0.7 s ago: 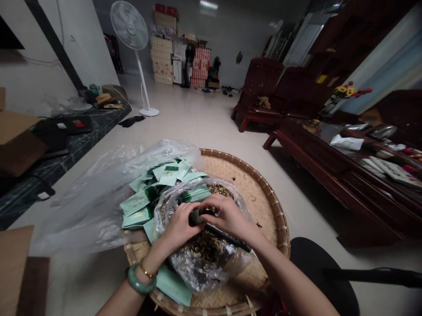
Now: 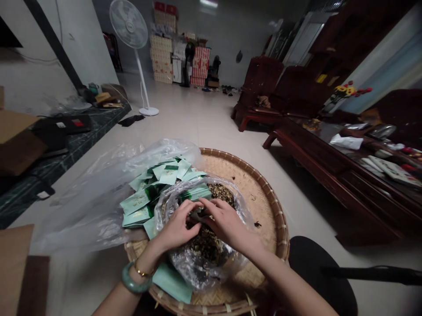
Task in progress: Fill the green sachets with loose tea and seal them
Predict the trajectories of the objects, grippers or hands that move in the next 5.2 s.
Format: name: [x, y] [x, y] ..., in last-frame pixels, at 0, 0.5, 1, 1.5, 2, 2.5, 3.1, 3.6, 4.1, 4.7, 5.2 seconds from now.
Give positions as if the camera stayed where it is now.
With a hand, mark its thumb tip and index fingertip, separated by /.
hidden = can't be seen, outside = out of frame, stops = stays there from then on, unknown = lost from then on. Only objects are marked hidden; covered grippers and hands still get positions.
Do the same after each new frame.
green tea sachet: [194, 218] [199, 218] [202, 209] [202, 215] [197, 224] [198, 221] [197, 215] [199, 218] [203, 217] stops
left hand: [198, 222]/[204, 207] [194, 214]/[194, 217] [207, 219]/[206, 205] [211, 231]/[211, 217] [209, 231]/[210, 222] [207, 228]/[208, 218] [207, 225]/[204, 214] [209, 229]/[208, 217] [203, 234]/[204, 221] [204, 232]/[206, 225] [210, 231]/[209, 219]
right hand: [205, 218]/[196, 200] [204, 224]/[202, 215] [210, 209]/[208, 201] [210, 213]/[208, 205] [231, 214]/[226, 211] [217, 221]/[212, 219] [224, 211]/[210, 208] [205, 217]/[206, 219] [213, 206]/[221, 219] [213, 218]/[216, 220] [216, 212]/[217, 190]

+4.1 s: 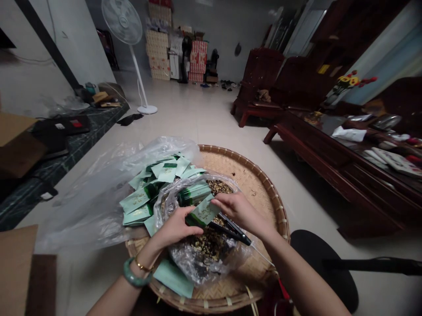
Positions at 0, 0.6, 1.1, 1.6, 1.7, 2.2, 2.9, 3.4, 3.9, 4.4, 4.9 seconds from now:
green tea sachet: [202, 214] [204, 214] [205, 213] [206, 218] [205, 219] [208, 218] [206, 222] [203, 228] [202, 225] [199, 219] [198, 222]
black clamp heat sealer: [230, 230] [230, 230] [230, 230] [230, 230] [230, 230] hidden hidden hidden hidden [222, 223] [234, 211]
left hand: [203, 230]/[204, 218] [204, 229]/[206, 222] [210, 227]/[209, 216] [208, 208]/[206, 207] [206, 206]/[203, 206] [205, 206]/[199, 209] [208, 209]/[205, 207] [214, 221]/[210, 212] [214, 223]/[213, 219] [209, 216]/[208, 211] [209, 221]/[207, 218]
right hand: [212, 203]/[221, 216] [212, 215]/[215, 217] [215, 209]/[216, 187] [213, 209]/[215, 201] [213, 208]/[219, 200] [215, 206]/[218, 208] [213, 208]/[215, 208] [208, 212]/[211, 212] [208, 211]/[211, 212] [223, 232]/[220, 212] [236, 222]/[231, 204]

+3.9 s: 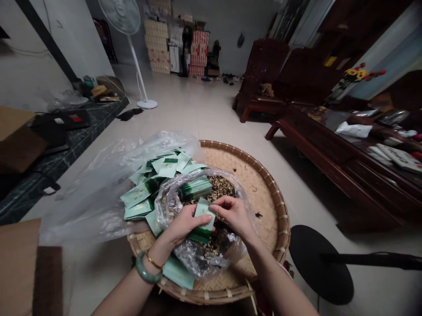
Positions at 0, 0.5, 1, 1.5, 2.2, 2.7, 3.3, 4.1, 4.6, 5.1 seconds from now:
green tea sachet: [202, 220] [200, 214] [199, 217] [203, 226] [201, 225] [201, 223] [202, 221] [207, 220] [203, 231] [187, 162]
black clamp heat sealer: hidden [223, 218] [236, 207] [218, 211] [221, 208] [218, 205] [219, 206] hidden hidden [227, 223]
left hand: [215, 218]/[213, 214] [210, 211]/[209, 207] [210, 216]/[208, 213] [213, 226]/[215, 216] [212, 224]/[211, 221] [213, 220]/[210, 218] [213, 219]/[210, 216] [218, 222]/[215, 215] [208, 206]/[209, 213] [167, 177]/[160, 169]
right hand: [209, 206]/[212, 208] [224, 226]/[221, 207] [237, 217]/[232, 199] [223, 222]/[214, 208] [226, 218]/[219, 205] [222, 214]/[217, 203] [222, 213]/[217, 206] [216, 208]/[216, 204] [211, 211]/[211, 217] [223, 200]/[219, 198]

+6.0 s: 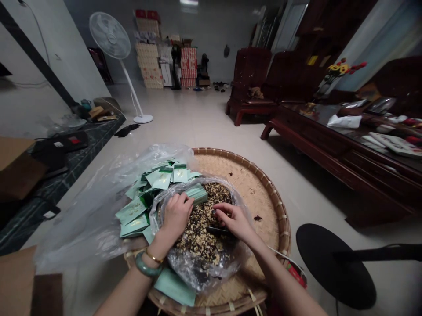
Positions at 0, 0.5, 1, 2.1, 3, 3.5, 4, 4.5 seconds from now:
green tea sachet: hidden [193, 194] [204, 223] [198, 224] [197, 217] [193, 214] stops
left hand: [192, 204]/[194, 201] [191, 205]/[193, 205] [199, 218]/[198, 219] [188, 217]/[193, 213] [196, 221]/[197, 207] [192, 217]/[191, 205] stops
right hand: [216, 211]/[211, 209] [218, 210]/[213, 208] [216, 209]/[211, 194] [210, 222]/[201, 232] [224, 202]/[217, 195] [211, 205]/[204, 187] [213, 206]/[204, 193] [219, 188]/[215, 187]

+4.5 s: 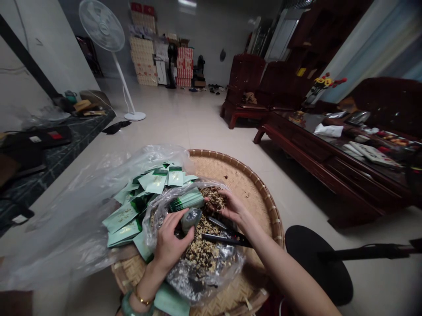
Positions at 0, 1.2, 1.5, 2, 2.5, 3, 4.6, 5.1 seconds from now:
left hand: [189, 224]/[189, 210] [193, 228]/[190, 206] [191, 228]/[194, 209] [193, 228]/[194, 208] [194, 228]/[194, 207] [196, 234]/[190, 203] [195, 228]/[190, 209] [195, 228]/[191, 208]
right hand: [217, 192]/[212, 192] [212, 201]/[196, 197] [210, 205]/[201, 201] [214, 206]/[204, 195] [205, 224]/[192, 221] [201, 224]/[194, 223] unknown

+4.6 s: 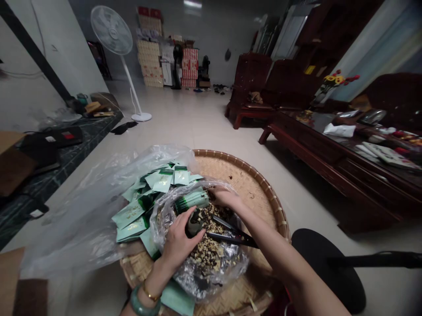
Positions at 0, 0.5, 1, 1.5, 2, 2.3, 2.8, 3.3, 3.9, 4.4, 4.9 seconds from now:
green tea sachet: [194, 226] [194, 224] [195, 224] [194, 225] [194, 226] [193, 232] [199, 243] [198, 243] [191, 236] [191, 234] [194, 227]
left hand: [200, 227]/[196, 208] [200, 227]/[196, 207] [201, 227]/[198, 206] [201, 228]/[196, 206] [201, 231]/[195, 206] [192, 235]/[198, 226] [196, 240]/[201, 237] [202, 247]/[206, 241] [201, 243]/[198, 234] [198, 241]/[195, 230] [200, 235]/[198, 227]

